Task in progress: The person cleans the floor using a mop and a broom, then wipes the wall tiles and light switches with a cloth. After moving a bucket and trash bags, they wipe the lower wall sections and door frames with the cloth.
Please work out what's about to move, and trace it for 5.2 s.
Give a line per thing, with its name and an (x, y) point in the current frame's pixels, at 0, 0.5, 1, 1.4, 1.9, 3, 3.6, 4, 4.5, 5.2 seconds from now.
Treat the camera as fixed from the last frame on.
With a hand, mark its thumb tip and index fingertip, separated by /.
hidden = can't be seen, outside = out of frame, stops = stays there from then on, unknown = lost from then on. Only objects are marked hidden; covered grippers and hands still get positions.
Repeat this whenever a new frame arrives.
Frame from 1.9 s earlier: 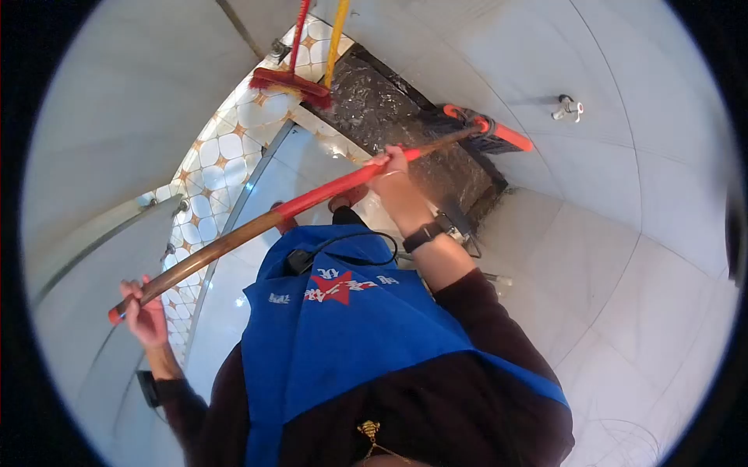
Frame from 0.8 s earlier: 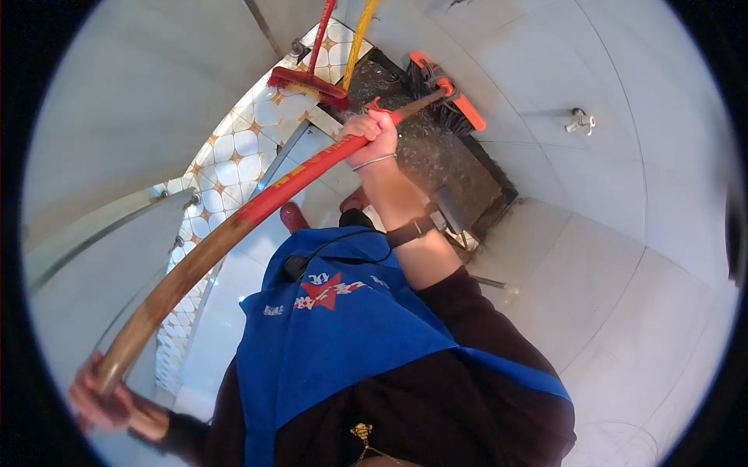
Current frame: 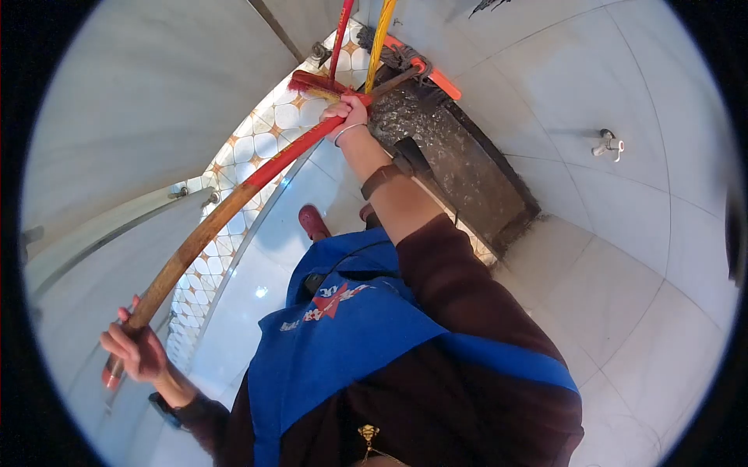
orange-headed string mop with red and wooden handle: (324, 127) (288, 119) (340, 126) (340, 184) (305, 175) (308, 187) (309, 166) (327, 206) (327, 184) (362, 206)
left hand: (131, 357)/(124, 353) (73, 370)/(77, 378) (121, 405)/(113, 365) (257, 376)/(253, 367) (237, 363)/(236, 356) (217, 339)/(215, 333) (226, 344)/(226, 333) (223, 349)/(222, 341) (224, 350)/(223, 342) (226, 340)/(228, 334)
right hand: (345, 97)/(353, 110) (312, 80)/(323, 97) (349, 99)/(348, 107) (350, 148)/(350, 160) (320, 137)/(325, 146) (316, 152)/(319, 161) (321, 137)/(325, 144) (321, 169)/(325, 179) (320, 153)/(325, 160) (365, 182)/(368, 190)

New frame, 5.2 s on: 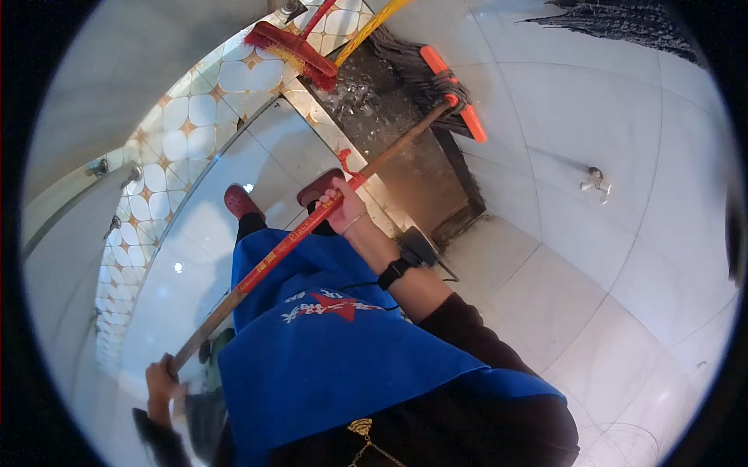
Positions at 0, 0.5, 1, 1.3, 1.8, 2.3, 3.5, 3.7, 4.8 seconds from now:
orange-headed string mop with red and wooden handle: (327, 207) (386, 231) (416, 209) (372, 171) (314, 163) (429, 219) (376, 164) (431, 195) (478, 205)
left hand: (170, 371)/(170, 363) (170, 285)/(175, 278) (257, 269)/(266, 246) (86, 301)/(85, 266) unknown
right hand: (335, 178)/(336, 187) (401, 210)/(397, 219) (410, 195)/(404, 196) (356, 156)/(351, 158) (303, 151)/(300, 155) (423, 209)/(420, 210) (367, 133)/(367, 135) (424, 170)/(422, 176) (480, 202)/(480, 208)

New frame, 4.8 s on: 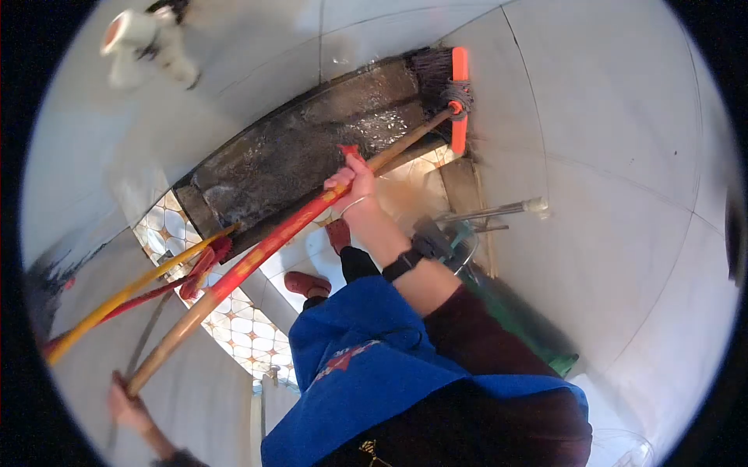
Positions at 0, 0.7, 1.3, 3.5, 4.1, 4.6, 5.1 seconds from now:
orange-headed string mop with red and wooden handle: (327, 198) (347, 162) (351, 204) (236, 331) (300, 276) (289, 310) (228, 378)
right hand: (346, 156)/(350, 168) (364, 112)/(360, 128) (367, 152)/(364, 167) (215, 358)/(224, 361) (299, 226)/(310, 233) (309, 234)/(310, 243) (228, 321)/(229, 322)

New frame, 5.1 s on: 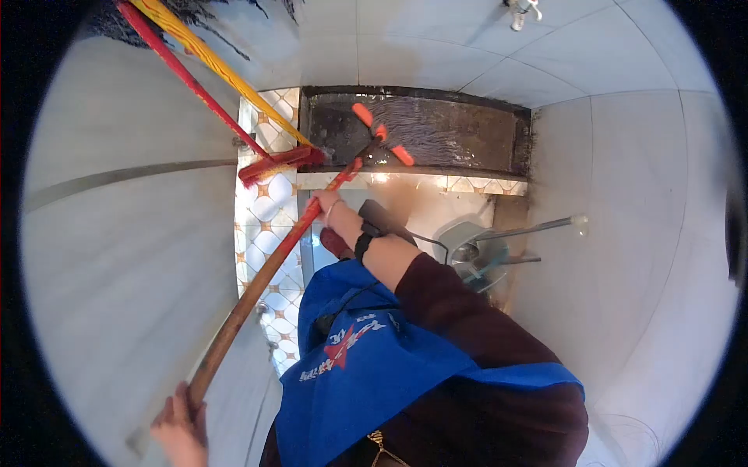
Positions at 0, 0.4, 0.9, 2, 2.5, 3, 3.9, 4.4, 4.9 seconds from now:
orange-headed string mop with red and wooden handle: (310, 215) (308, 247) (450, 249) (464, 213) (364, 249) (294, 309) (350, 325) (408, 331) (415, 296)
right hand: (311, 193)/(311, 196) (297, 191)/(299, 190) (485, 120)/(482, 104) (539, 39)/(538, 40) (373, 180)/(375, 185) (331, 232)/(329, 232) (360, 234)/(347, 233) (478, 111)/(477, 114) (533, 16)/(541, 12)

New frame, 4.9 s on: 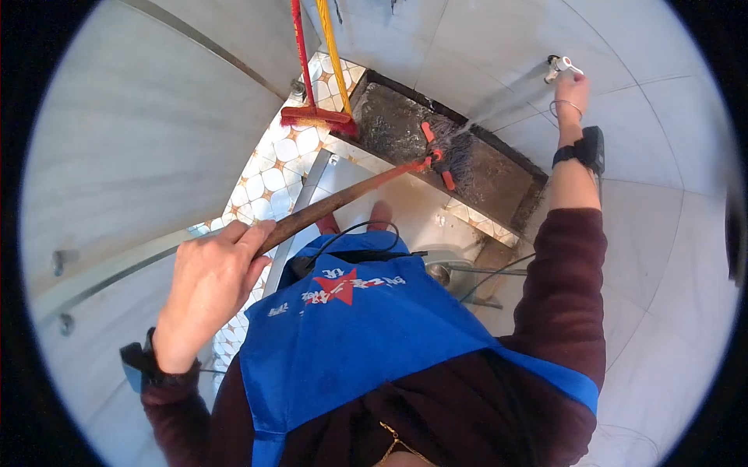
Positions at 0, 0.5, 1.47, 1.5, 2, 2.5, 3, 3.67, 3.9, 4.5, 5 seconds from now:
orange-headed string mop with red and wooden handle: (392, 174) (379, 176) (354, 199) (358, 199) (433, 212) (376, 199) (249, 147) (431, 213) (456, 234) (297, 209) (327, 194)
left hand: (259, 264)/(268, 229) (239, 279)/(234, 259) (58, 321)/(64, 292) (55, 312)/(62, 284) (195, 204)/(224, 168) (157, 209)/(180, 183) unknown
right hand: (566, 76)/(575, 77) (546, 69)/(552, 76) (364, 179)/(357, 178) (367, 179)/(360, 178) (466, 205)/(459, 202) (410, 187)/(411, 192) (270, 132)/(273, 137) (449, 201)/(450, 210) (476, 218)/(477, 225) (319, 188)/(318, 189) (348, 182)/(347, 182)

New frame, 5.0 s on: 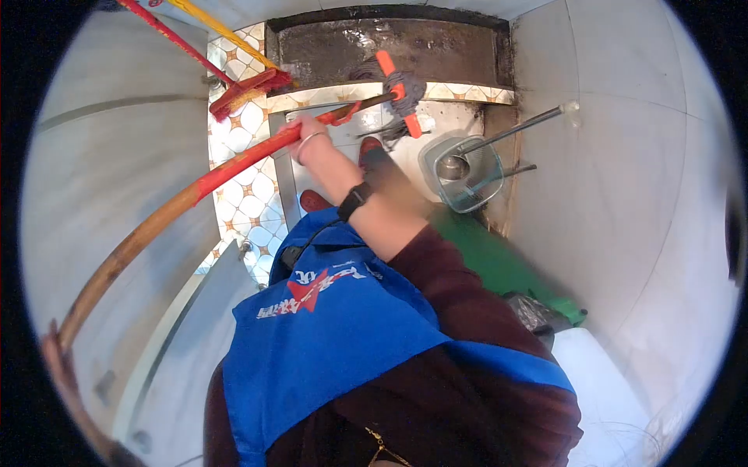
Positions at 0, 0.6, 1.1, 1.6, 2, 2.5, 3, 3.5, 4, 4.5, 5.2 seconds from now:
orange-headed string mop with red and wooden handle: (278, 141) (409, 125) (260, 196) (173, 286) (246, 230) (478, 71) outside (546, 9) (518, 18) outside outside
left hand: (60, 350)/(48, 329) (209, 274)/(208, 244) (177, 410)/(156, 391) (170, 455)/(154, 444) (203, 362)/(195, 359) (287, 232)/(276, 217) (281, 133)/(257, 94) (259, 268)/(240, 245) (242, 228)/(228, 206) (205, 161)/(204, 143) (202, 215)/(198, 203)
right hand: (296, 117)/(295, 119) (436, 102)/(437, 102) (313, 159)/(314, 160) (221, 199)/(222, 200) (286, 145)/(282, 165) outside/(552, 4) outside outside (504, 11)/(498, 17) outside outside

